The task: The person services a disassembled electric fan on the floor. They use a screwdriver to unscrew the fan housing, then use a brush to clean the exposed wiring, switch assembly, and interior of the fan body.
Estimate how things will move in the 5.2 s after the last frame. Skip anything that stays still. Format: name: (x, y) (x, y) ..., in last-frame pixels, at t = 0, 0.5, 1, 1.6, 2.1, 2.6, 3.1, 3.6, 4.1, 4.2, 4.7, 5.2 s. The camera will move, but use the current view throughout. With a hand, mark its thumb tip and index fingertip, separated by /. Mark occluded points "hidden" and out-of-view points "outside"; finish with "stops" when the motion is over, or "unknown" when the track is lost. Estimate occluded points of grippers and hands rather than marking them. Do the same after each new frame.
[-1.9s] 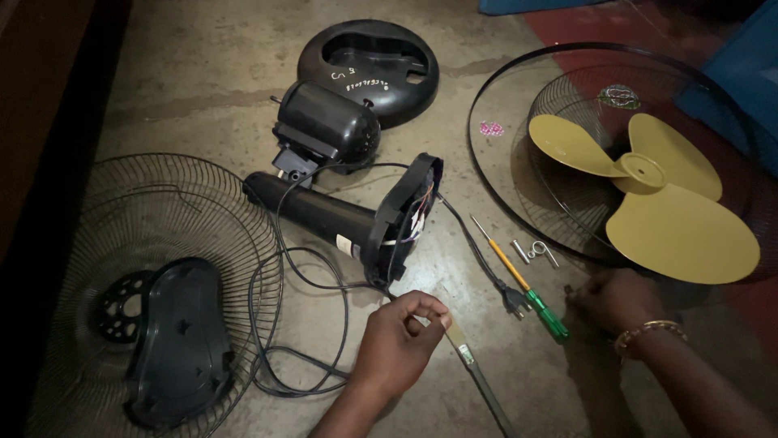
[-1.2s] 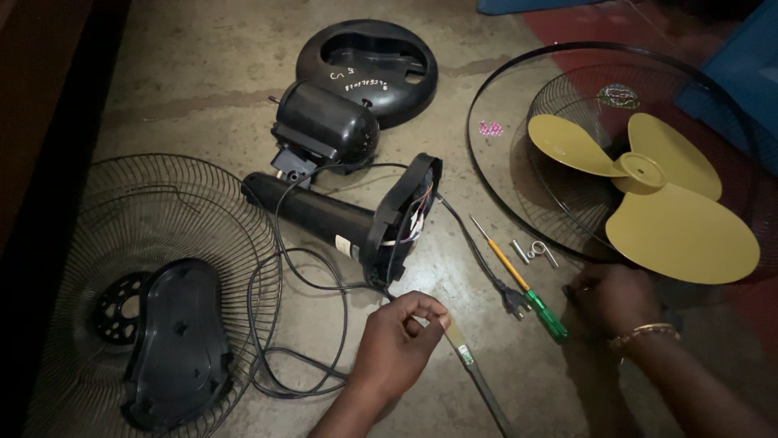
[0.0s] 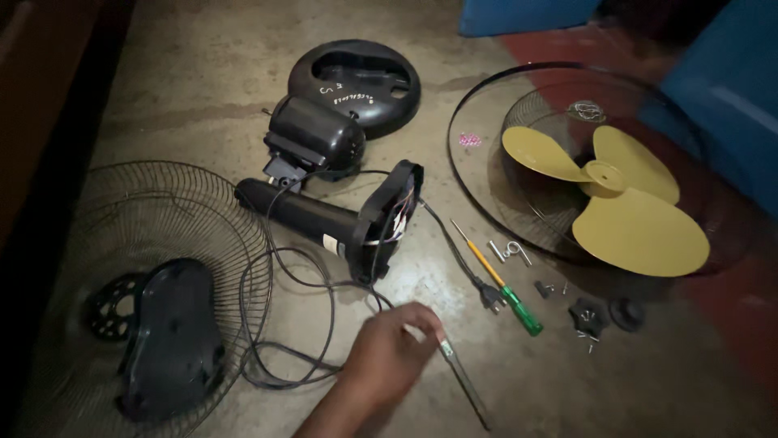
flat paint brush with long dark handle: (462, 378) (462, 378) (448, 297) (493, 280) (496, 256) (494, 275) (549, 197) (523, 219) (451, 192) (483, 186) (548, 193) (492, 132)
black fan body with switch housing and motor: (371, 226) (371, 226) (371, 226) (367, 235) (373, 220) (397, 233) (392, 242) (400, 243) (415, 237) (413, 240) (417, 245) (418, 251)
right hand: (633, 327)/(646, 320) (518, 355)/(541, 350) (451, 308)/(450, 289) (484, 257)/(470, 263) (452, 267)/(454, 238) (455, 271)/(462, 253) (561, 215)/(510, 196) (543, 250)/(544, 232) (495, 257)/(497, 236) (515, 228)/(521, 208) (568, 204)/(569, 191) (489, 229)/(468, 188)

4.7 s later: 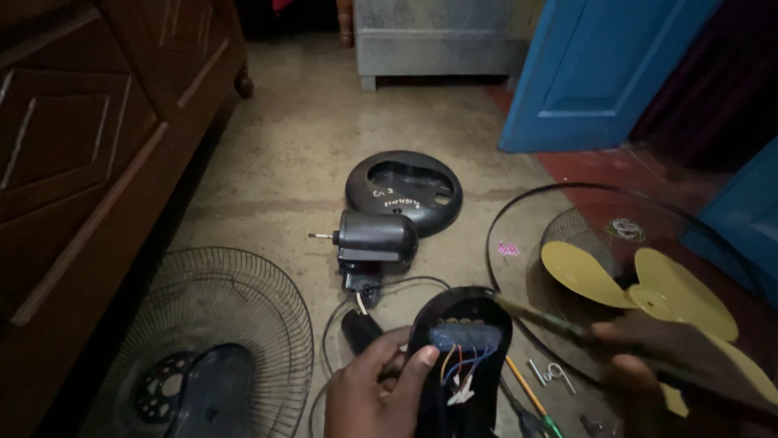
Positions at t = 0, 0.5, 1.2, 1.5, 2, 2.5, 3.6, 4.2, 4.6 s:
flat paint brush with long dark handle: (596, 339) (564, 359) (483, 222) (473, 213) (455, 222) (463, 194) (528, 198) (528, 227) (508, 241)
black fan body with switch housing and motor: (459, 365) (460, 371) (466, 369) (467, 371) (462, 373) (465, 372) (449, 372) (429, 367) (432, 372)
left hand: (432, 348)/(417, 330) (436, 352)/(421, 333) (441, 355)/(426, 332) (444, 358)/(426, 335) (438, 357)/(420, 333) (441, 356)/(423, 335) (426, 349)/(410, 328) (391, 347)/(385, 327) (399, 351)/(393, 327)
right hand: (613, 334)/(613, 319) (535, 363)/(513, 318) (475, 231)/(469, 256) (466, 223)/(464, 242) (464, 244)/(488, 268) (454, 232)/(473, 222) (502, 220)/(513, 221) (520, 228)/(515, 237) (497, 252)/(500, 267)

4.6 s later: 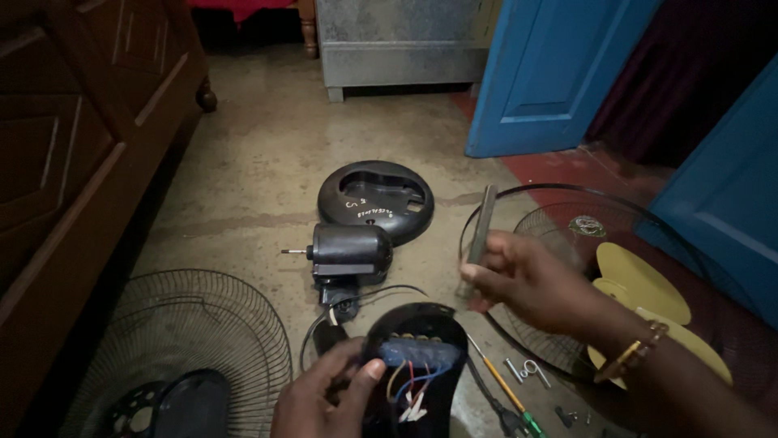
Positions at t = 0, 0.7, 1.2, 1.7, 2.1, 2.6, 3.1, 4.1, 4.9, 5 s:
flat paint brush with long dark handle: (478, 246) (572, 316) (454, 327) (442, 299) (453, 286) (579, 358) (521, 352) (453, 304) (488, 240) (463, 241)
black fan body with switch housing and motor: (413, 380) (424, 368) (402, 355) (404, 349) (404, 346) (405, 339) (404, 337) (393, 334) (404, 337) (406, 337)
left hand: (379, 362)/(372, 338) (390, 349)/(386, 331) (369, 343)/(368, 326) (369, 339)/(361, 336) (365, 338)/(364, 325) (343, 331)/(347, 318) (339, 329)/(346, 317) (330, 326)/(338, 316) (344, 327)/(349, 309) (345, 327)/(347, 310)
right hand: (468, 257)/(473, 271) (532, 310)/(531, 296) (438, 330)/(439, 320) (409, 324)/(415, 305) (400, 309)/(408, 296) (550, 348)/(557, 344) (496, 346)/(496, 330) (440, 310)/(442, 292) (438, 254)/(447, 251) (429, 252)/(436, 248)

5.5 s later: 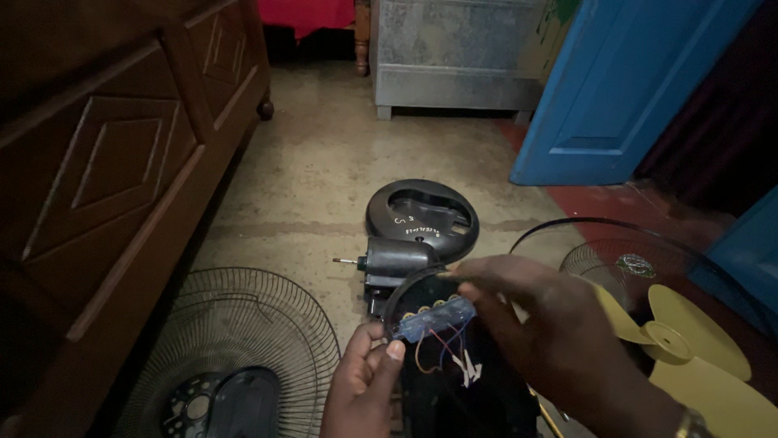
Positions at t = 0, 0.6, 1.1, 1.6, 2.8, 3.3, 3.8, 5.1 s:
flat paint brush with long dark handle: (480, 280) (498, 274) (484, 258) (490, 253) (505, 246) (472, 272) (502, 265) (489, 368)
black fan body with switch housing and motor: (456, 359) (460, 364) (464, 368) (462, 367) (465, 373) (463, 372) (465, 371) (457, 367)
left hand: (400, 341)/(404, 323) (408, 350)/(406, 325) (419, 351)/(419, 329) (415, 351)/(418, 324) (413, 348)/(416, 333) (412, 349)/(413, 329) (419, 349)/(422, 329) (420, 348)/(425, 333)
right hand: (471, 291)/(468, 278) (488, 299)/(490, 292) (470, 296)/(475, 296) (468, 289)/(470, 269) (486, 276)/(485, 263) (468, 293)/(471, 273) (493, 291)/(501, 277) (494, 390)/(487, 369)

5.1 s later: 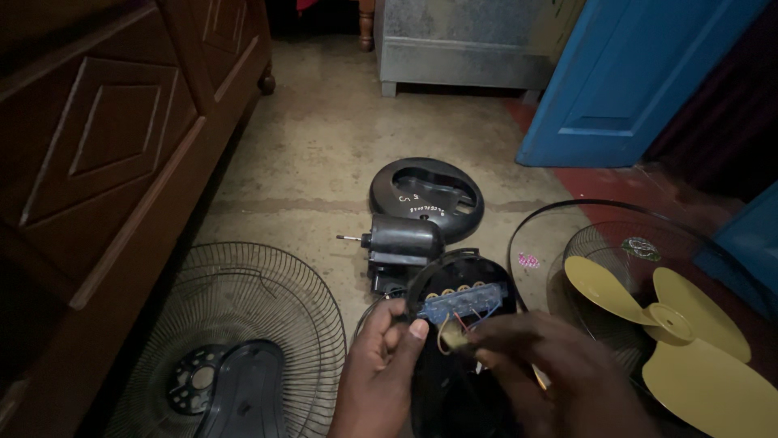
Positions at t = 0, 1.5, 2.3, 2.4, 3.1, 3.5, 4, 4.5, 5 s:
flat paint brush with long dark handle: (492, 344) (497, 331) (567, 394) (554, 403) (589, 364) (535, 397) (533, 370) (493, 361) (508, 358)
left hand: (423, 324)/(428, 310) (443, 334)/(442, 315) (428, 319)/(430, 308) (423, 319)/(427, 309) (412, 316)/(419, 303) (412, 314)/(417, 305) (416, 316)/(421, 304) (408, 316)/(412, 302) (399, 316)/(402, 302)
right hand: (496, 366)/(491, 346) (489, 342)/(493, 320) (544, 383)/(545, 367) (520, 387)/(521, 371) (545, 372)/(545, 359) (507, 391)/(515, 385) (500, 384)/(500, 369) (480, 362)/(481, 349) (490, 372)/(485, 365)

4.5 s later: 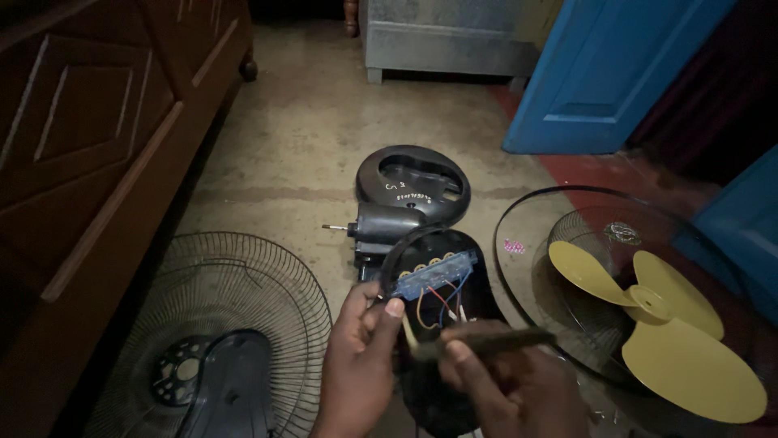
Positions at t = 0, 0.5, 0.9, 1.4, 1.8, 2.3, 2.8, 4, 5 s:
flat paint brush with long dark handle: (480, 344) (495, 342) (540, 366) (565, 336) (517, 332) (545, 335) (552, 303) (536, 293) (519, 343)
black fan body with switch housing and motor: (442, 322) (434, 320) (438, 320) (443, 325) (443, 323) (443, 321) (451, 324) (466, 329) (442, 320)
left hand: (396, 303)/(400, 288) (387, 302)/(390, 289) (384, 304)/(383, 290) (391, 309)/(392, 290) (392, 305)/(396, 290) (395, 303)/(399, 292) (398, 305)/(402, 290) (421, 309)/(416, 291) (390, 304)/(389, 287)
right hand: (467, 345)/(468, 333) (477, 355)/(473, 349) (494, 357)/(492, 347) (517, 324)/(511, 320) (503, 337)/(503, 325) (506, 334)/(505, 324) (517, 307)/(515, 298) (518, 309)/(520, 294) (511, 350)/(510, 339)

